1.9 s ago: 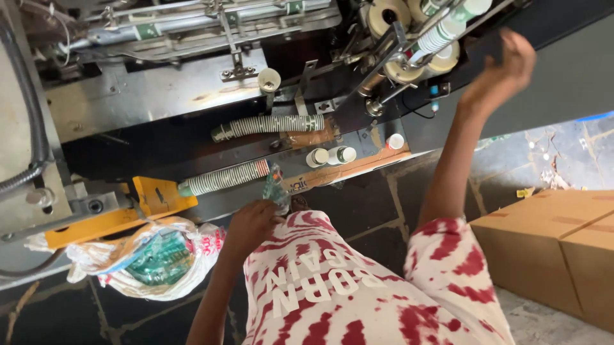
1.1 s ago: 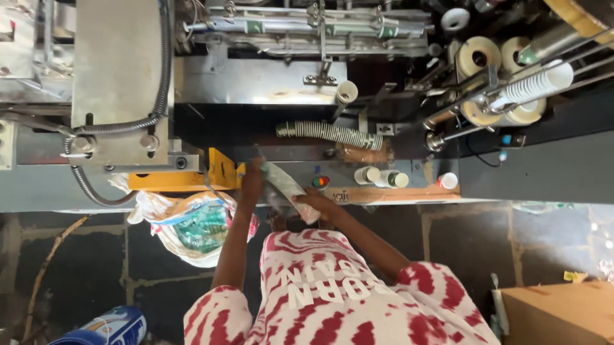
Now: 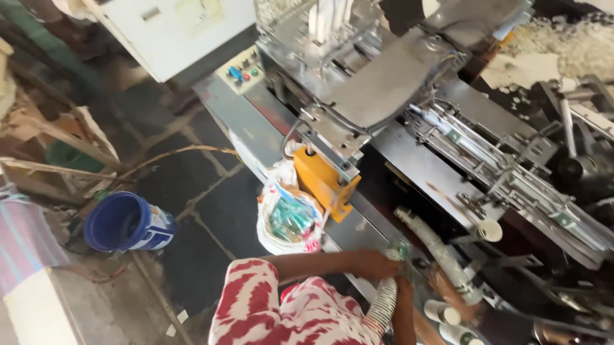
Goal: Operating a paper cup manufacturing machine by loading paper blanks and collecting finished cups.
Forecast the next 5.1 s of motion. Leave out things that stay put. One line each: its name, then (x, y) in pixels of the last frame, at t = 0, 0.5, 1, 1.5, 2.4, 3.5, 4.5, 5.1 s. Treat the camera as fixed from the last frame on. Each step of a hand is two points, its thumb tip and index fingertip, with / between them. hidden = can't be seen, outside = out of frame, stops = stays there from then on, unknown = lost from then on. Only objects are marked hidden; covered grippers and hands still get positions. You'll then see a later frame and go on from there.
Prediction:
long stack of paper cups: (385, 297) (382, 290) (378, 282) (374, 273) hidden outside outside outside
clear green-printed plastic sleeve: (396, 255) (407, 309) (426, 321) (399, 298) (395, 304) outside outside outside
short stack of paper cups: (441, 312) (441, 312) (441, 312) (441, 312) (441, 312) (441, 312) (459, 316) (444, 287)
short stack of green-white paper cups: (460, 335) (460, 335) (460, 335) (460, 335) (460, 335) (460, 335) hidden (442, 303)
left hand: (388, 279)/(404, 267) (398, 315)/(414, 305) (403, 274)/(405, 273) (416, 286)/(413, 289) (399, 307)/(392, 303) (464, 339)/(465, 341) (464, 330)/(494, 337) (451, 293)/(465, 280)
right hand: (378, 280)/(380, 263) (383, 297)/(385, 284) (428, 311)/(431, 308) (417, 317)/(413, 318) (394, 307)/(397, 301) outside (440, 316)/(454, 313) (427, 299)/(451, 297)

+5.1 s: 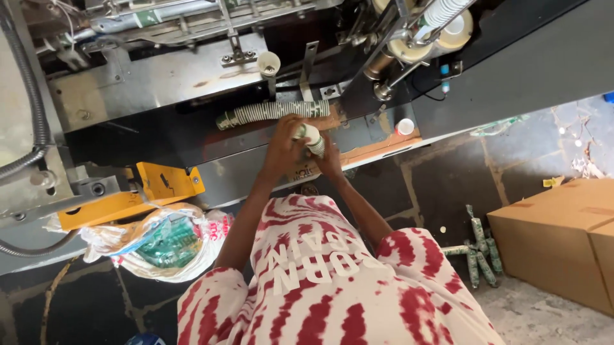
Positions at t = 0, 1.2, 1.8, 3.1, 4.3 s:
short stack of paper cups: (307, 135) (225, 171) stops
short stack of green-white paper cups: (317, 147) (255, 160) stops
clear green-printed plastic sleeve: hidden hidden (205, 233) (268, 206) (302, 208)
left hand: (307, 142)/(303, 122) (196, 232)/(190, 232) (196, 233)/(198, 223) (295, 194)/(289, 191) (292, 212)/(296, 207)
right hand: (311, 153)/(319, 132) (289, 164)/(283, 158) (205, 248)/(185, 226) (316, 176)/(317, 175) (306, 210)/(307, 206)

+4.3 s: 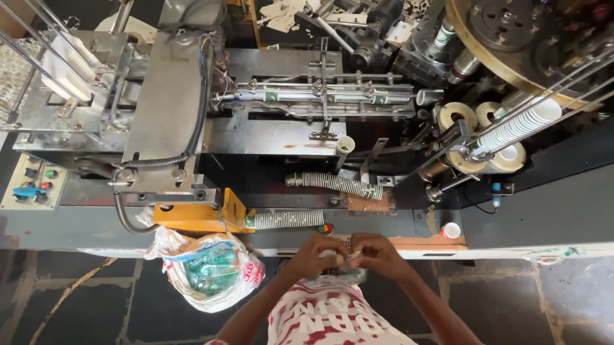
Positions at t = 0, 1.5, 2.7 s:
clear green-printed plastic sleeve: (347, 264) (305, 256) hidden
left hand: (338, 263)/(343, 260) (301, 268)/(305, 265) (283, 244)/(285, 237)
right hand: (350, 267)/(351, 264) (317, 287)/(329, 279) (305, 234)/(304, 229)

